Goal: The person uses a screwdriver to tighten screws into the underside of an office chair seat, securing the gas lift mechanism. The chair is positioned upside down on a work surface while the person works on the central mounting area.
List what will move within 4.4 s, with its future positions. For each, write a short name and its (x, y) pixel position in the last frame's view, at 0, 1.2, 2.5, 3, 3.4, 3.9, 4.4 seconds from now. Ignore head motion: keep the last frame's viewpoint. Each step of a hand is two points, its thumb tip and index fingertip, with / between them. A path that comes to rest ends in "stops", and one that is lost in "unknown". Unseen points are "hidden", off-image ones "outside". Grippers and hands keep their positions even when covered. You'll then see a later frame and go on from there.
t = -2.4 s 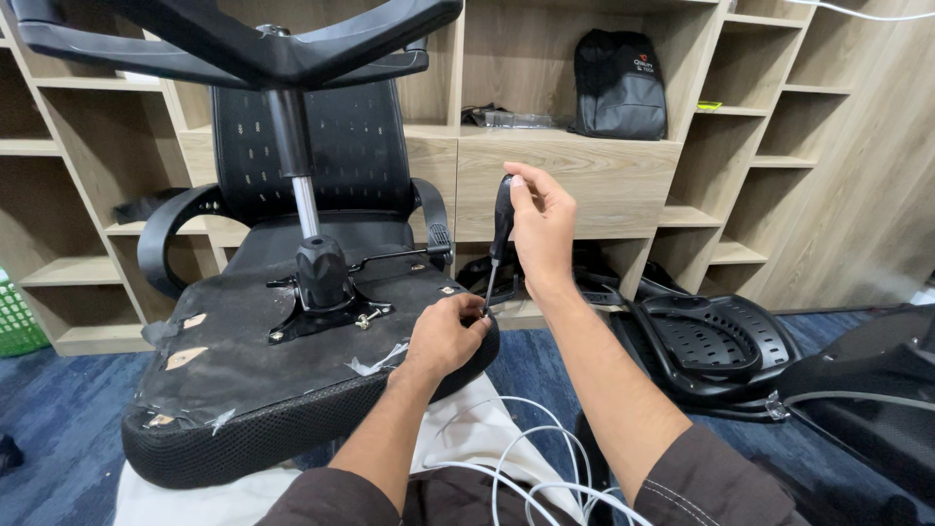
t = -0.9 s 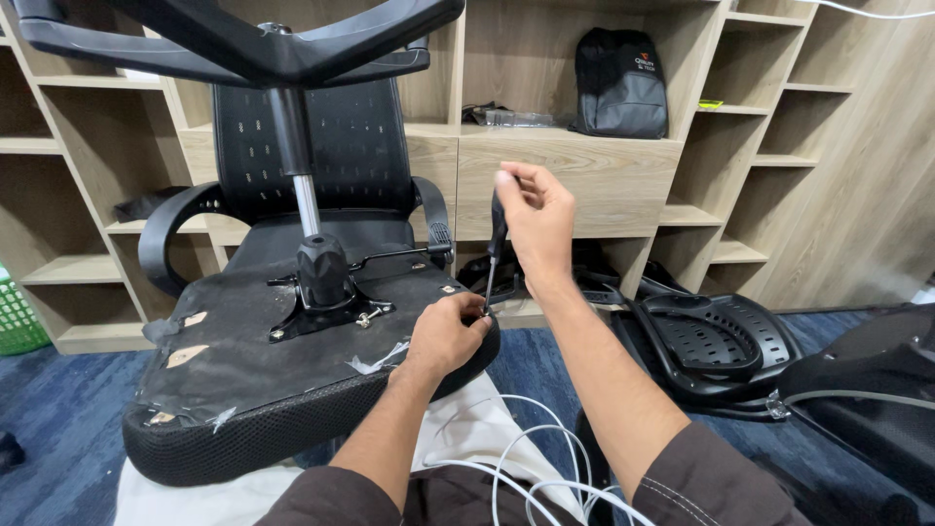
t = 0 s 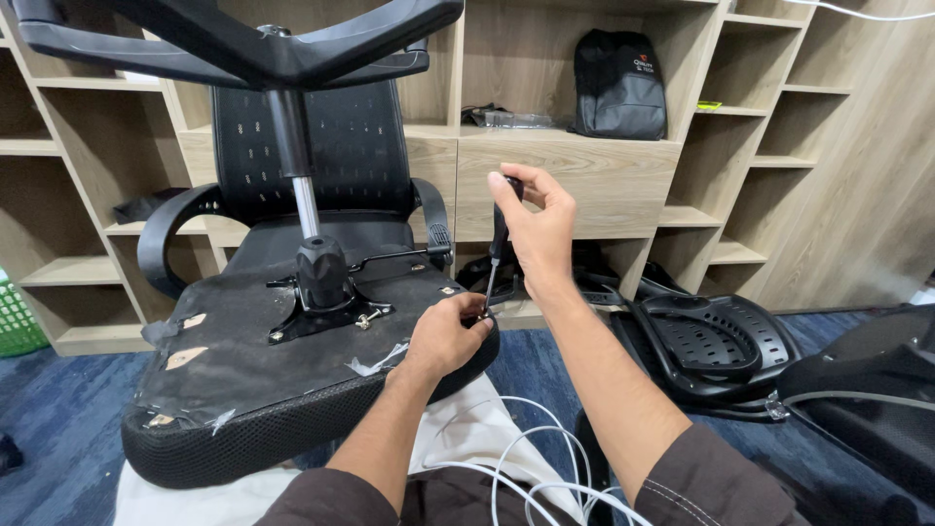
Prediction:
right hand: (496, 183)/(501, 174) (517, 174)/(504, 168) (507, 177)/(504, 166) (507, 176)/(498, 168) (500, 179)/(503, 168) (511, 180)/(505, 167) (509, 185)/(503, 164)

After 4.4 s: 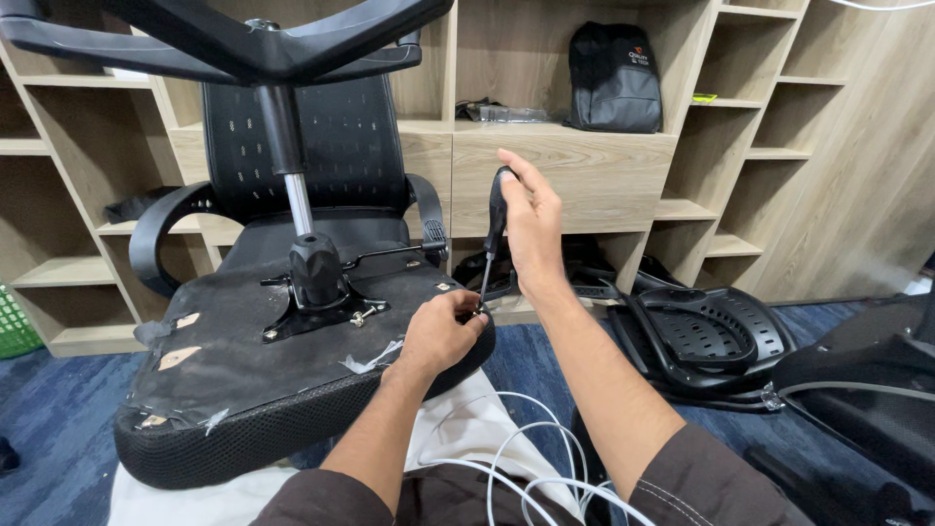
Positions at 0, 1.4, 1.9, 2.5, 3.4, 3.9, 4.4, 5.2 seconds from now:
left hand: (483, 319)/(475, 299) (485, 319)/(477, 301) (501, 291)/(486, 269) (504, 240)/(486, 226) (502, 241)/(495, 221) (499, 251)/(490, 232) (477, 295)/(479, 281) (471, 307)/(486, 285)
right hand: (503, 179)/(497, 157) (489, 178)/(501, 169) (492, 181)/(503, 167) (498, 183)/(493, 169) (508, 183)/(503, 162) (485, 212)/(488, 171) stops

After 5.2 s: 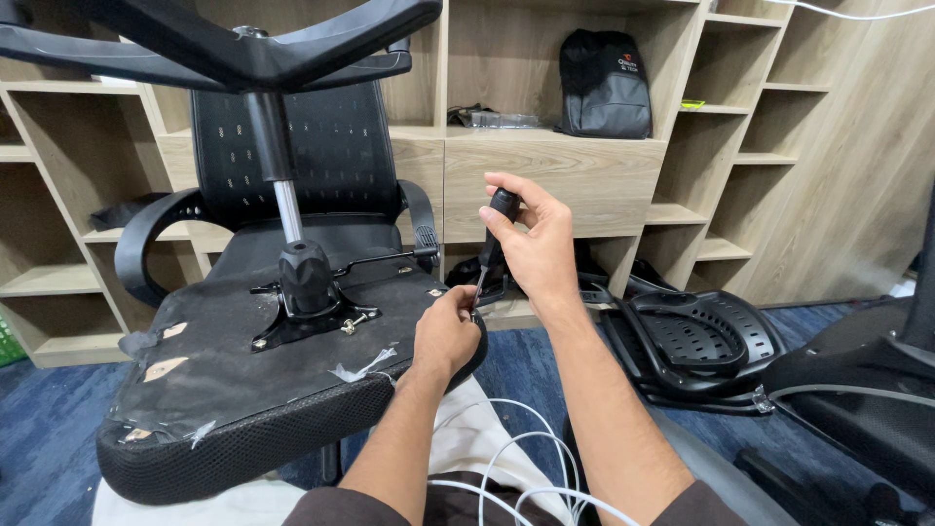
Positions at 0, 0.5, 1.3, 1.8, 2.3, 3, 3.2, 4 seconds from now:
left hand: (462, 314)/(477, 291) (465, 318)/(472, 285) (483, 322)/(472, 285) stops
right hand: (479, 216)/(486, 177) (475, 190)/(478, 162) (470, 179)/(482, 159) (491, 183)/(487, 160) (480, 188)/(489, 167) (473, 189)/(475, 159) (478, 182)/(484, 152) (488, 184)/(481, 159)

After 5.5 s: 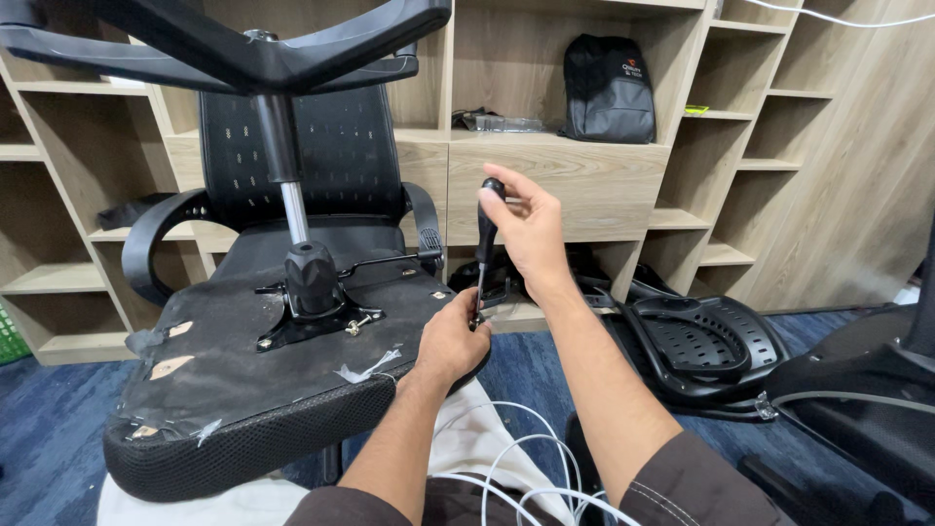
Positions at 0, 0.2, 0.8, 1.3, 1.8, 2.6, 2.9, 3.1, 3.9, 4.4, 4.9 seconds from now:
left hand: (487, 326)/(481, 291) (489, 325)/(483, 291) (488, 328)/(482, 293) (487, 328)/(481, 293) (484, 327)/(481, 293) (485, 328)/(481, 292) (485, 328)/(479, 291) (485, 327)/(480, 292) (485, 329)/(481, 292) (488, 320)/(478, 286) (492, 248)/(475, 239)

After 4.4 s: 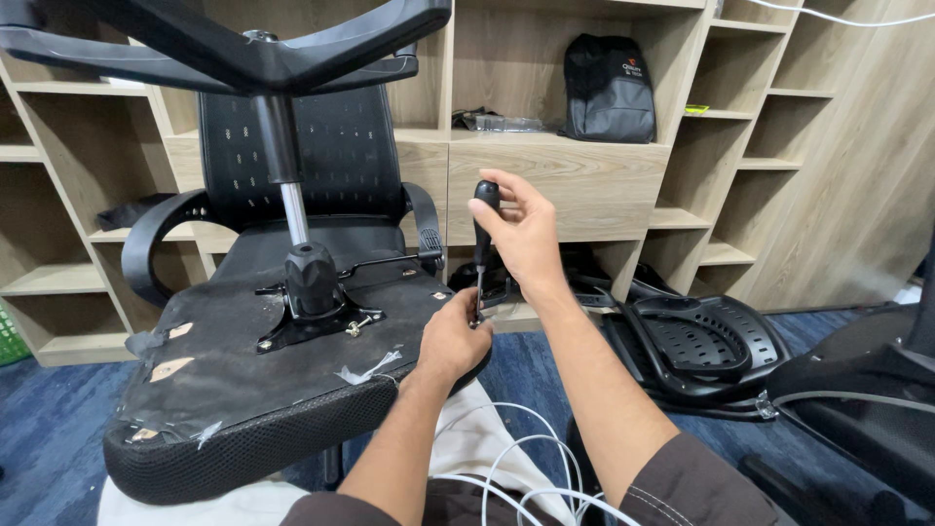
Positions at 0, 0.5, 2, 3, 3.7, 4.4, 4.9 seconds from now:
left hand: (487, 321)/(476, 287) (490, 249)/(474, 240) (486, 252)/(480, 241) (481, 253)/(475, 243) stops

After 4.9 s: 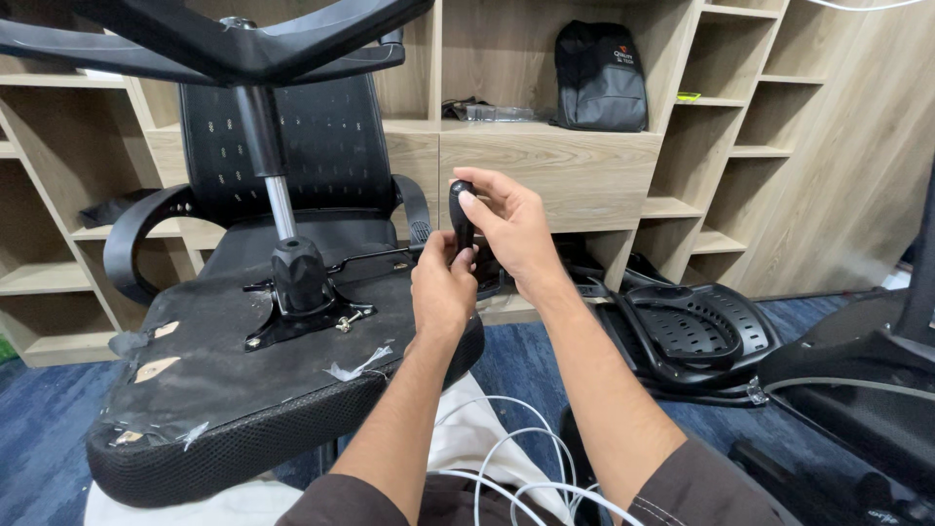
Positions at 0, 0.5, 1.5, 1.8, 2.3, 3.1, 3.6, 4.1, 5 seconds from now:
left hand: (466, 252)/(460, 243) (464, 251)/(458, 242) (467, 251)/(456, 245) (479, 257)/(462, 245) (479, 258)/(461, 246) (475, 254)/(466, 243) (476, 256)/(466, 245) (479, 264)/(472, 246) (463, 315)/(470, 297)
right hand: (462, 199)/(457, 175) (463, 197)/(455, 176) (471, 187)/(469, 173) (453, 188)/(468, 180) (458, 192)/(477, 180) (470, 190)/(466, 169) (452, 195)/(459, 174) (474, 185)/(488, 180) (467, 198)/(466, 170)

